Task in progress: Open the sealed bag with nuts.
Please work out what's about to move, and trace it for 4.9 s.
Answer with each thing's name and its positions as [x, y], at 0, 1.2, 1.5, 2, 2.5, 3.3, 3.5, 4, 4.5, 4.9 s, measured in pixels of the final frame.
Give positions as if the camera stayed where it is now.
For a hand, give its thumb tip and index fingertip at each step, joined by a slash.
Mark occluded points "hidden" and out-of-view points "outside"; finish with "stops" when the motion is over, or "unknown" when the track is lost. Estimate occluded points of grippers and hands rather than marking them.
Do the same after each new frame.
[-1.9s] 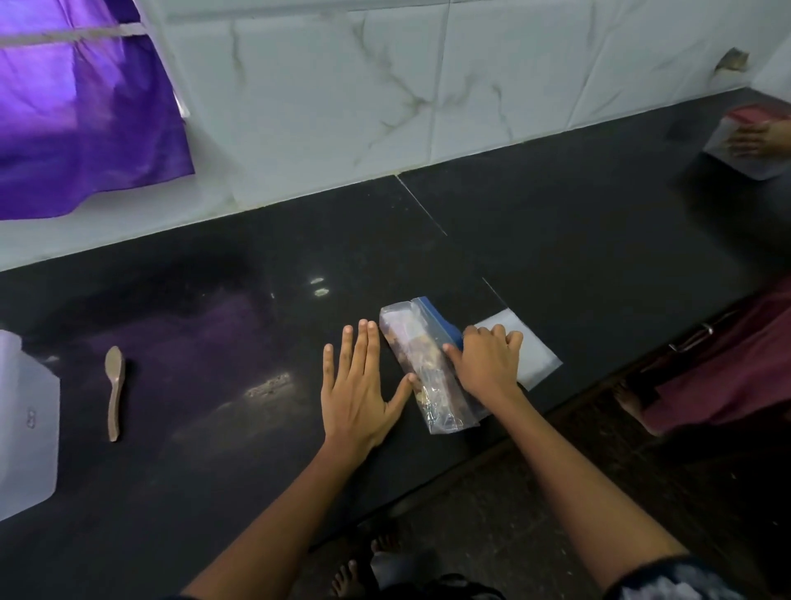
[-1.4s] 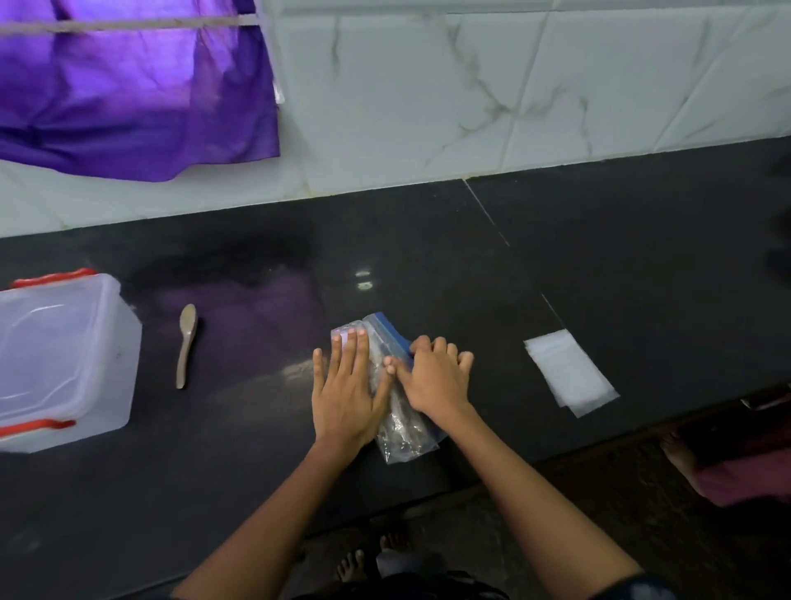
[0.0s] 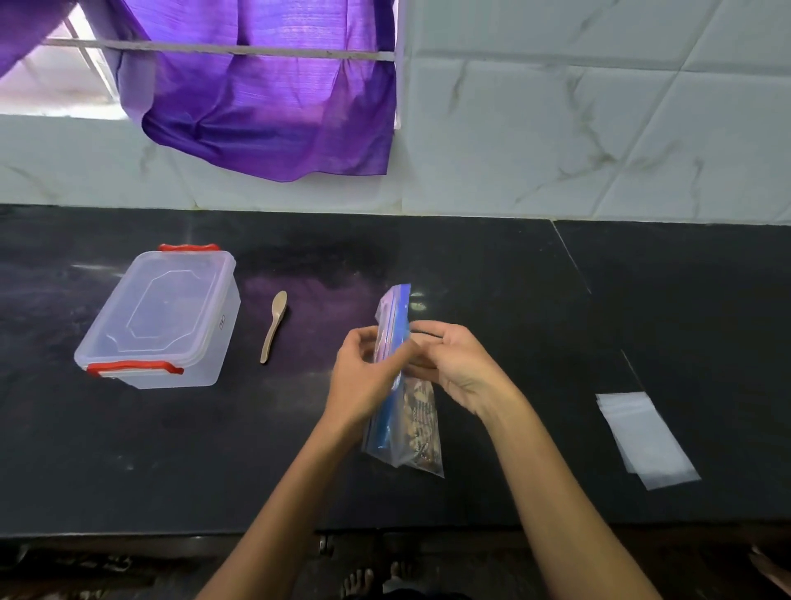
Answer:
clear zip bag of nuts with blue seal: [403, 390] [398, 376] [401, 378] [402, 373] [397, 369] [401, 367] [404, 366] [402, 358] [400, 354] [397, 346]
left hand: [416, 340]/[388, 327] [396, 274]/[401, 299] [409, 273]/[410, 291] [410, 267]/[411, 278] [405, 265]/[404, 278] [409, 265]/[404, 269] [404, 275]/[402, 280] [385, 283]/[387, 302] [380, 308]/[387, 332] [411, 330]/[399, 355]
right hand: [407, 344]/[402, 327] [411, 267]/[399, 291] [399, 261]/[399, 283] [412, 263]/[406, 281] [409, 262]/[408, 278] [413, 277]/[412, 284] [414, 297]/[410, 308] [394, 299]/[408, 293] [408, 319]/[404, 329] [408, 315]/[406, 311]

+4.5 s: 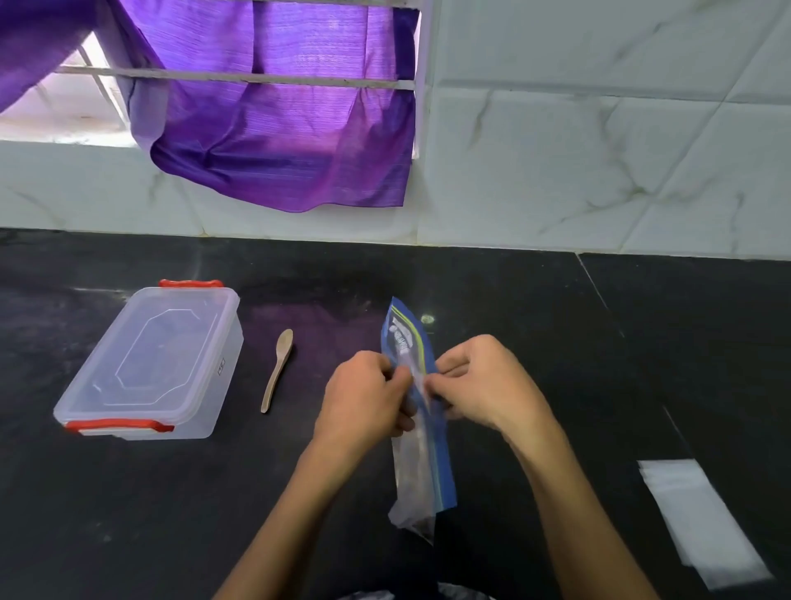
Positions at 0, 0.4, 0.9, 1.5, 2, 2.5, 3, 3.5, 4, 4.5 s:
clear zip bag of nuts with blue seal: [418, 421] [415, 411] [412, 408] [410, 413] [408, 415] [411, 412] [419, 414] [406, 410] [411, 405] [403, 408]
left hand: [396, 366]/[404, 395] [431, 394]/[418, 423] [383, 397]/[378, 425] [382, 372]/[336, 334] [391, 300]/[391, 303] [403, 311]/[410, 330] [408, 317]/[419, 341] [358, 365]/[348, 381] [368, 384]/[378, 381] [356, 326]/[364, 348]
right hand: [428, 379]/[423, 392] [428, 376]/[427, 371] [450, 406]/[459, 414] [444, 450]/[440, 379] [408, 312]/[400, 315] [401, 307]/[402, 336] [416, 313]/[401, 340] [451, 369]/[450, 385] [451, 404]/[435, 370] [415, 318]/[410, 355]

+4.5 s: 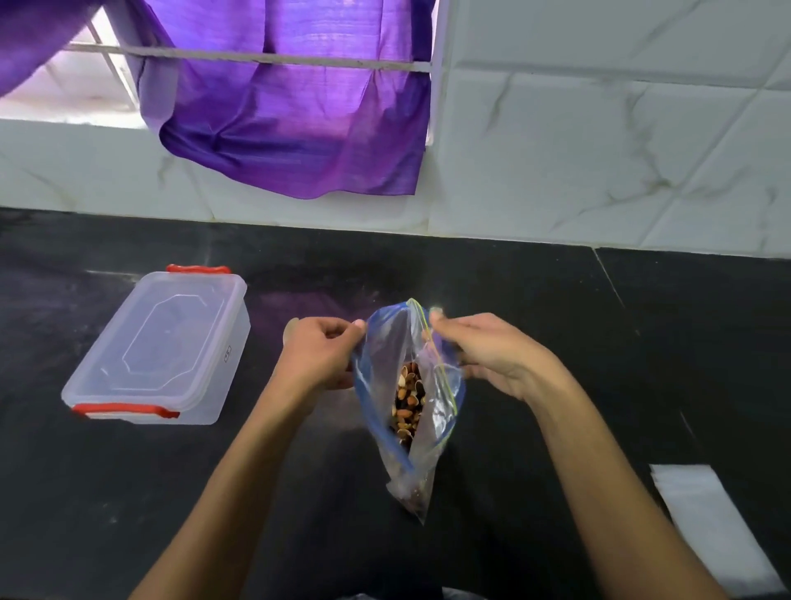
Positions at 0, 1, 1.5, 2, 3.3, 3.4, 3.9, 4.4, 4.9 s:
clear zip bag of nuts with blue seal: [409, 402] [389, 414] [391, 413] [381, 428] [389, 443] [385, 447] [404, 450] [391, 461] [410, 434]
left hand: [363, 317]/[370, 340] [376, 370]/[368, 380] [363, 413]/[362, 426] [398, 455]/[385, 461] [385, 502]/[397, 489] [385, 500]/[406, 494] [370, 474]/[414, 489] [386, 388]/[356, 402] [384, 354]/[412, 387]
right hand: [425, 311]/[417, 349] [446, 382]/[447, 396] [415, 421]/[415, 435] [413, 453]/[423, 419] [398, 505]/[397, 456] [398, 505]/[394, 468] [422, 488]/[393, 476] [420, 375]/[438, 385] [433, 359]/[413, 388]

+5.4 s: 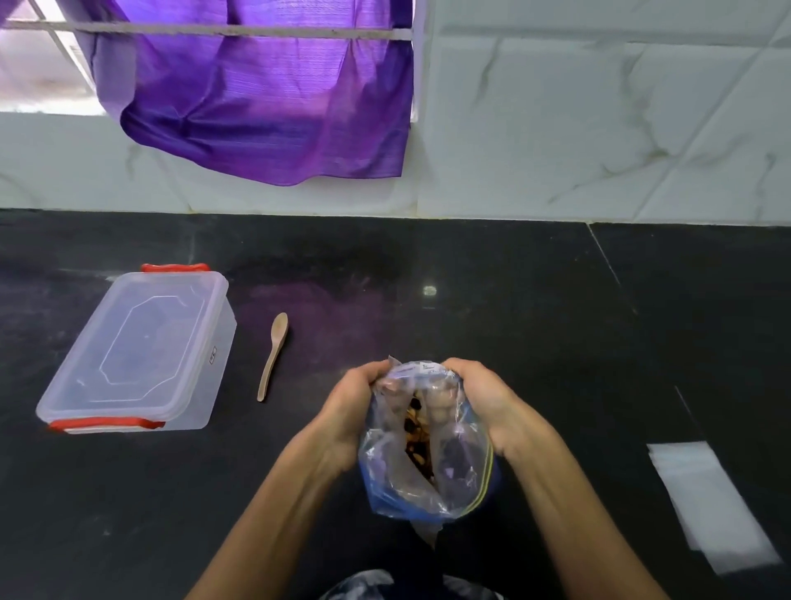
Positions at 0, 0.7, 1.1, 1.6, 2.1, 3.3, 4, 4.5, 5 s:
clear zip bag of nuts with blue seal: [423, 443] [417, 456] [413, 453] [418, 446] [417, 456] [423, 455] [408, 470] [411, 458] [419, 445]
left hand: [400, 363]/[413, 398] [413, 375]/[403, 399] [387, 394]/[347, 405] [380, 394]/[410, 430] [401, 365]/[398, 405] [393, 422]/[413, 425] [370, 536]/[418, 454] [403, 451]/[412, 446] [383, 460]/[407, 445]
right hand: [428, 368]/[439, 385] [423, 364]/[419, 383] [446, 398]/[450, 405] [436, 411]/[422, 426] [435, 366]/[432, 395] [458, 456]/[454, 445] [449, 553]/[417, 474] [434, 494]/[424, 450] [457, 439]/[460, 447]

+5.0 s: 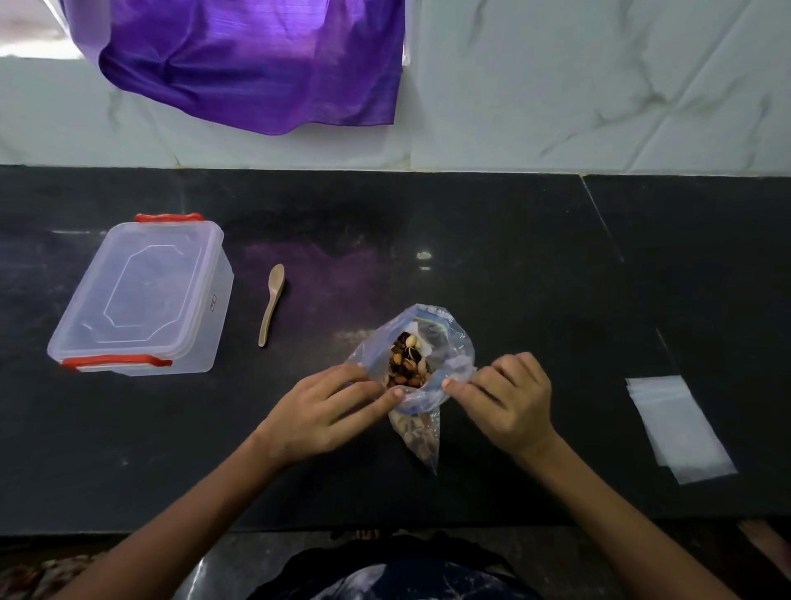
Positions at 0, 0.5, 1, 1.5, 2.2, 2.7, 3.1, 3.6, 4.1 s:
clear zip bag of nuts with blue seal: [413, 374] [407, 379] [412, 380] [411, 382] [395, 388] [388, 383] [405, 388] [407, 383] [412, 376]
left hand: [380, 389]/[401, 372] [379, 378]/[390, 392] [374, 407]/[396, 395] [391, 412]/[409, 404] [351, 352]/[403, 376] [380, 338]/[409, 363] [346, 346]/[396, 388] [392, 291]/[394, 286] [394, 296]/[410, 323]
right hand: [448, 367]/[451, 374] [433, 377]/[435, 401] [441, 400]/[423, 386] [445, 354]/[417, 370] [393, 392]/[396, 381] [386, 360]/[391, 368] [439, 370]/[421, 372] [410, 299]/[410, 314] [425, 288]/[412, 297]

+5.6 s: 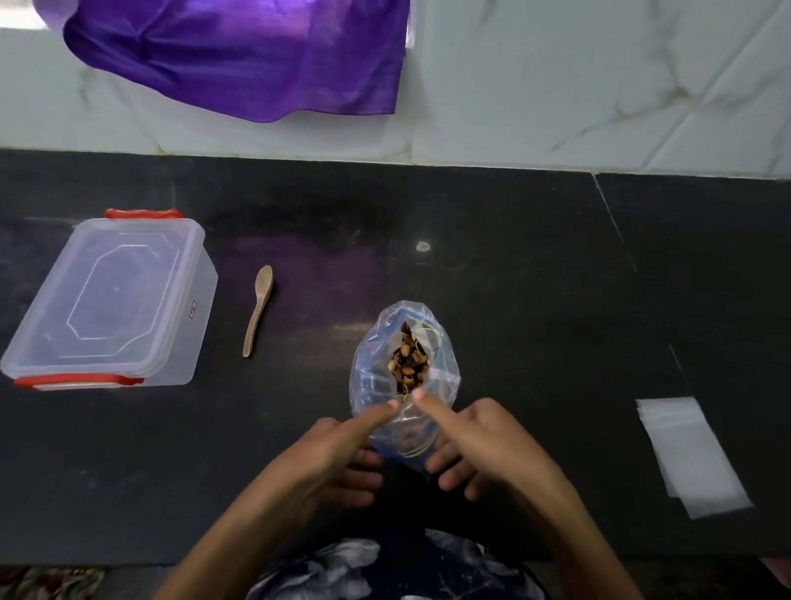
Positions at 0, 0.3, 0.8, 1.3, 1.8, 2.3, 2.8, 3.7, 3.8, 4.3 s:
clear zip bag of nuts with blue seal: [405, 380] [411, 371] [411, 366] [407, 376] [411, 383] [409, 395] [409, 396] [412, 391] [411, 397] [411, 380]
left hand: [397, 403]/[388, 442] [399, 419]/[412, 421] [410, 429]/[428, 404] [412, 405]/[390, 411] [404, 369]/[394, 422] [381, 372]/[400, 380] [398, 311]/[396, 335] [376, 398]/[395, 408] [377, 403]/[400, 409] [369, 362]/[405, 381]
right hand: [411, 393]/[422, 451] [436, 409]/[416, 415] [446, 380]/[406, 399] [443, 407]/[421, 413] [446, 373]/[437, 396] [448, 393]/[420, 405] [438, 328]/[428, 345] [454, 381]/[437, 394] [456, 385]/[432, 407] [449, 390]/[439, 412]

